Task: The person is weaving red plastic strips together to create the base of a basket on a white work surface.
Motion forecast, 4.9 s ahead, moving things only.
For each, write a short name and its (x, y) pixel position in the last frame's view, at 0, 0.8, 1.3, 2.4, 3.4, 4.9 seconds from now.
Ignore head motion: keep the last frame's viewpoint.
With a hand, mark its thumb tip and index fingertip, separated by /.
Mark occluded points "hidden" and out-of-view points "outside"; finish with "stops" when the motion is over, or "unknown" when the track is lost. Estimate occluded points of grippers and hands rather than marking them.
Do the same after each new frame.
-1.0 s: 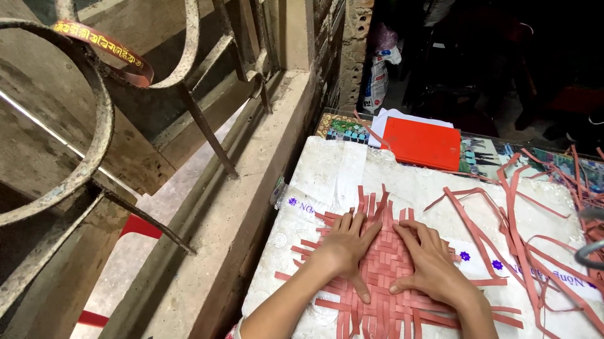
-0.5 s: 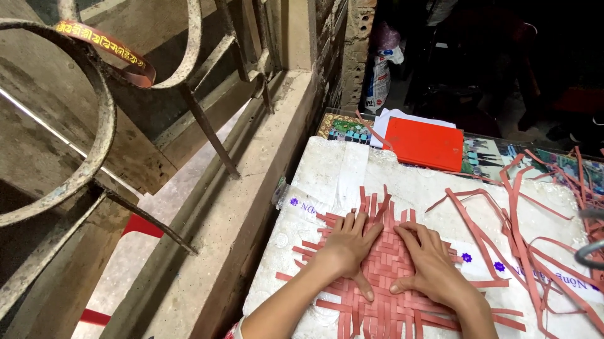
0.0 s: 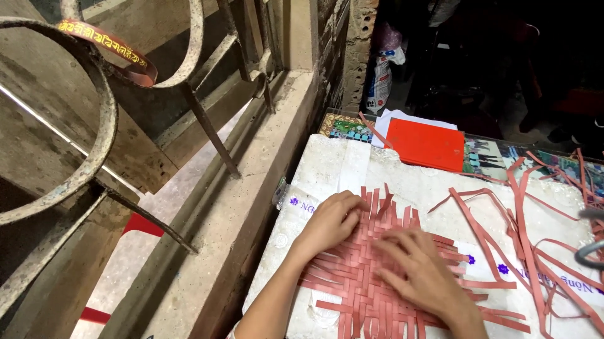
left hand: (355, 211)/(367, 212) (350, 212)/(350, 215) (353, 209)/(353, 207) (352, 213)/(346, 213) (361, 219)/(355, 207) (367, 233)/(351, 223)
right hand: (375, 271)/(370, 242) (360, 265)/(345, 263) (358, 266)/(347, 265) (348, 276)/(345, 265) (345, 283)/(346, 267) (396, 244)/(401, 223)

